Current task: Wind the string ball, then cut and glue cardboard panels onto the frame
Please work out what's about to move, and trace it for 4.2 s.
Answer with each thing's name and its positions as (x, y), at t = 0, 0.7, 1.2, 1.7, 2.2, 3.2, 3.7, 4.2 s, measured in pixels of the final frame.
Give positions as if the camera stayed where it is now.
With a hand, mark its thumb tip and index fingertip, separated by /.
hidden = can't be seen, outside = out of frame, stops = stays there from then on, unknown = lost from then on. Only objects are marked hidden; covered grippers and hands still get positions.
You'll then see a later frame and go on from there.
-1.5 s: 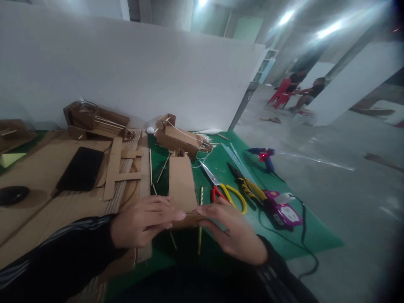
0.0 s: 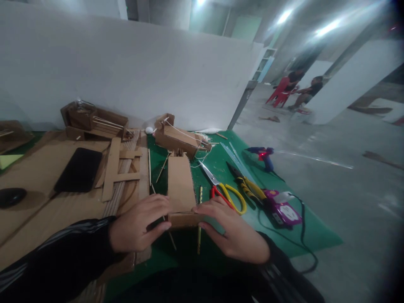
left hand: (169, 224)/(180, 213) (168, 222)/(180, 215) (168, 225)/(178, 218) (161, 224)/(177, 218) (166, 223)/(171, 225) (56, 174)/(61, 175) (72, 176)/(60, 168) unknown

